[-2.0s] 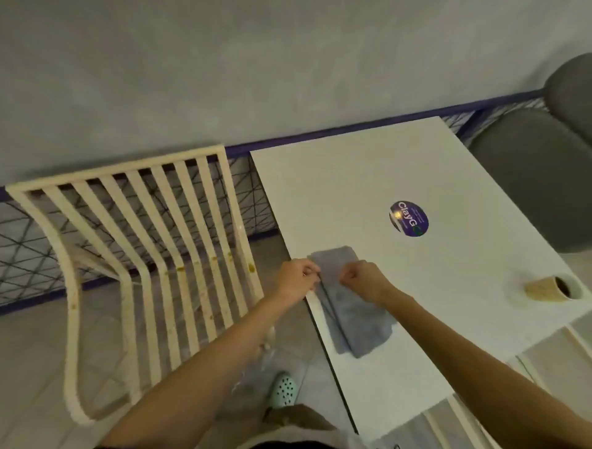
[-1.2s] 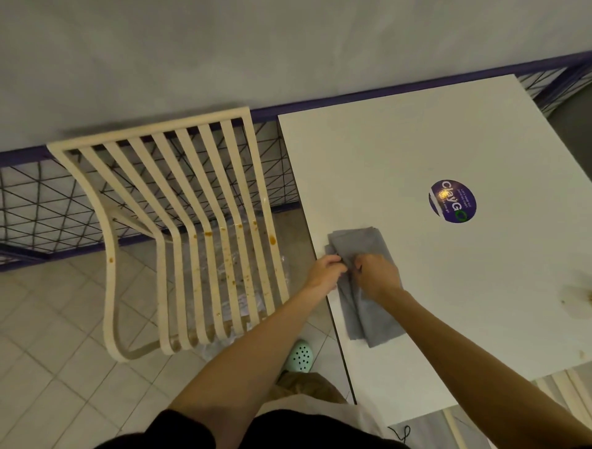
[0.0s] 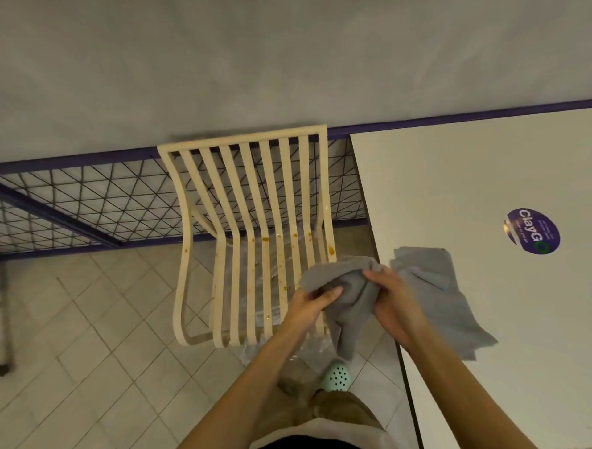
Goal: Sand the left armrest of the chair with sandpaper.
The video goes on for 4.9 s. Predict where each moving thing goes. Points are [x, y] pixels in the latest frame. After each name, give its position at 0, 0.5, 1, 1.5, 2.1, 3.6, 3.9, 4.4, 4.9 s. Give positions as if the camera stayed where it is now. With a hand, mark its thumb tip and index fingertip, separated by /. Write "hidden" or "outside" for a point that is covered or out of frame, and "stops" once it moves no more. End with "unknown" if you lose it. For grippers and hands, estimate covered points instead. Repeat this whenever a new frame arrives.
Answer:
grey sanding cloth: [350, 294] [283, 293] [233, 298] [225, 296] [265, 299] [208, 284] [198, 295] [183, 283] [175, 296]
left hand: [340, 290]/[337, 281] [270, 289]/[280, 296] [223, 291]/[220, 269] [219, 296]/[217, 281] [257, 292]/[257, 287] [187, 290]/[180, 280] [186, 294]/[180, 281] [189, 296]/[187, 289] [186, 302]/[187, 301]
right hand: [366, 271]/[355, 264] [290, 289]/[282, 264] [246, 295]/[254, 258] [241, 292]/[236, 290] [269, 293]/[273, 290] [213, 270]/[205, 267] [203, 282]/[194, 278] [199, 286]/[182, 280] [191, 301]/[175, 290]

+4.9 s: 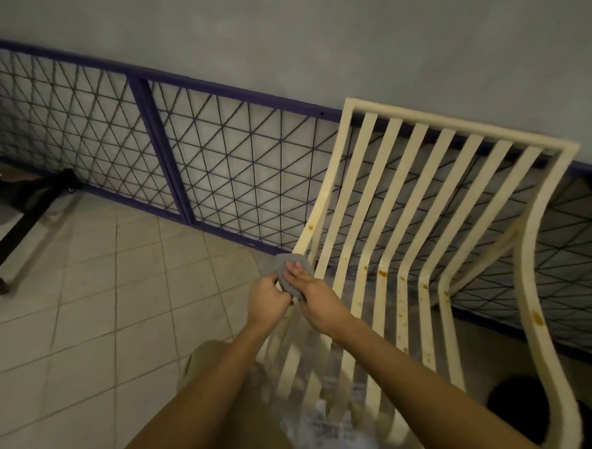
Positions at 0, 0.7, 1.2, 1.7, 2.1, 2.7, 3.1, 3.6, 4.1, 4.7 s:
grey sanding cloth: [290, 271] [299, 254] [304, 249] [301, 241] [309, 224] [294, 256] [301, 241] [315, 210] [304, 237] [310, 219]
left hand: [290, 291]/[293, 290] [278, 274]/[291, 270] [274, 276]/[285, 273] [287, 255]/[296, 257] [301, 240]/[305, 252] [277, 265]/[287, 280] [290, 264]/[295, 270] [293, 253]/[298, 256] [287, 252]/[295, 265] [285, 235]/[299, 258]
right hand: [298, 292]/[284, 266] [294, 276]/[293, 248] [283, 263]/[279, 257] [292, 252]/[305, 229] [303, 233]/[314, 214] [281, 267]/[297, 245] [293, 248]/[303, 228] [308, 216]/[316, 197] [297, 250]/[305, 226] [301, 224]/[311, 207]

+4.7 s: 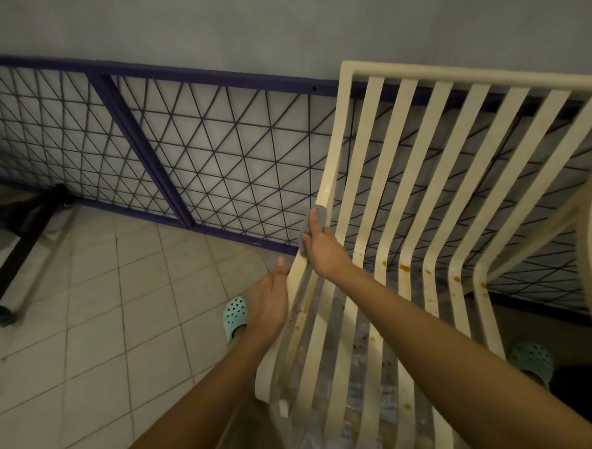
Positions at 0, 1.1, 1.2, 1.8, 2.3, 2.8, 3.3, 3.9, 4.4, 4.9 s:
grey sanding cloth: [313, 222] [301, 258] [305, 246] [306, 244] [314, 234] [325, 189] [337, 136] [322, 200] [302, 255] [285, 311]
left hand: [280, 254]/[302, 276] [277, 258]/[297, 276] [276, 256]/[296, 270] [279, 256]/[296, 269] [297, 224]/[309, 245] [319, 208]/[325, 207] [324, 209]/[328, 211] [304, 206]/[320, 214] [266, 258]/[288, 259] [263, 285]/[289, 300]
right hand: [302, 231]/[313, 207] [290, 270]/[298, 243] [296, 255]/[304, 231] [287, 260]/[301, 240] [301, 246]/[305, 221] [317, 203]/[317, 178] [333, 144]/[327, 126] [310, 210]/[314, 188] [292, 263]/[297, 238] [268, 332]/[279, 293]

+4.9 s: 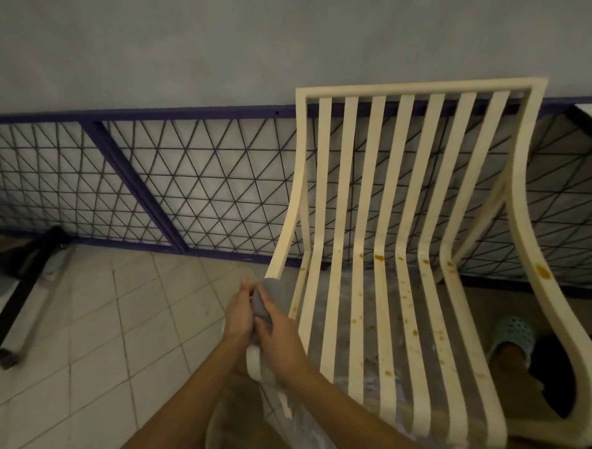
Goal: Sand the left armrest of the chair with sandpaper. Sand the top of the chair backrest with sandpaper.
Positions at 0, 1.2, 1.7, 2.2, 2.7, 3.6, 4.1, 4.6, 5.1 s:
grey sanding cloth: [266, 296] [291, 220] [288, 218] [302, 220] [290, 168] [315, 89] [298, 96] [307, 104] [322, 94]
left hand: [246, 279]/[270, 289] [272, 218]/[284, 225] [271, 218]/[284, 224] [283, 224]/[291, 220] [308, 194]/[303, 183] [300, 205]/[284, 181] [289, 117]/[287, 109] [290, 92]/[298, 96] [308, 85]/[312, 98]
right hand: [253, 316]/[260, 282] [287, 223]/[285, 216] [284, 222]/[281, 214] [307, 226]/[293, 208] [303, 182]/[283, 162] [325, 95]/[309, 77] [301, 100]/[293, 85] [306, 88]/[308, 92] [330, 82]/[333, 88]

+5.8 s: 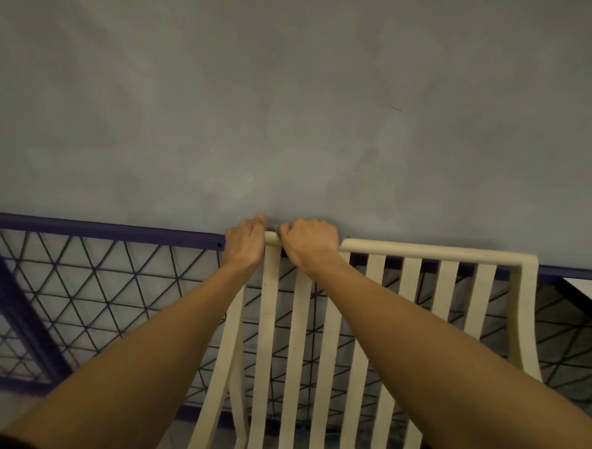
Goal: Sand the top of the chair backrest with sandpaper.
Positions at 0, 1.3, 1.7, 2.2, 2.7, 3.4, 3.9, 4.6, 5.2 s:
grey sanding cloth: [282, 237] [305, 237] [331, 249] [337, 246] [344, 244] [350, 249] [377, 251] [390, 253] [387, 256]
left hand: [256, 212]/[269, 229] [287, 224]/[289, 242] [289, 222]/[289, 241] [311, 224]/[303, 240] [306, 235]/[302, 240] [308, 232]/[304, 233] [306, 233]/[303, 240] [307, 229]/[305, 243] [310, 225]/[305, 243]
right hand: [291, 227]/[295, 234] [311, 231]/[319, 241] [340, 236]/[343, 246] [350, 231]/[355, 247] [361, 244]/[368, 246] [361, 237]/[362, 248] [392, 237]/[393, 252] [405, 239]/[405, 251] [398, 248]/[393, 244]

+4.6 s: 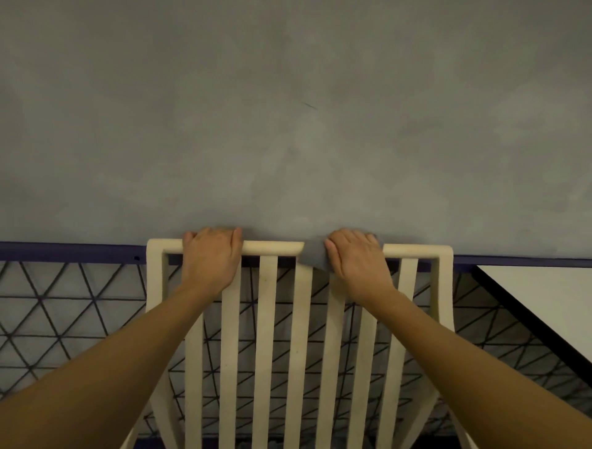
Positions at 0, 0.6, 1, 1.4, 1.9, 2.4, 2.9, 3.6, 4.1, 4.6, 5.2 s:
grey sanding cloth: [316, 254] [315, 257] [392, 256] [349, 245] [267, 252] [349, 257] [424, 257] [333, 253] [273, 245] [360, 256] [420, 258]
left hand: [231, 234]/[230, 249] [234, 230]/[231, 249] [227, 231]/[225, 247] [228, 237]/[226, 251] [230, 230]/[228, 249] [234, 231]/[228, 250] [222, 239]/[221, 244] [227, 239]/[225, 251] [231, 232]/[228, 248] [272, 234]/[271, 251] [416, 259]/[408, 234]
right hand: [330, 239]/[333, 251] [324, 249]/[322, 244] [400, 251]/[394, 244] [368, 253]/[367, 254] [276, 242]/[282, 245] [356, 255]/[353, 240] [430, 258]/[425, 240] [340, 248]/[340, 241] [281, 236]/[288, 235] [362, 248]/[361, 237] [424, 258]/[423, 239]

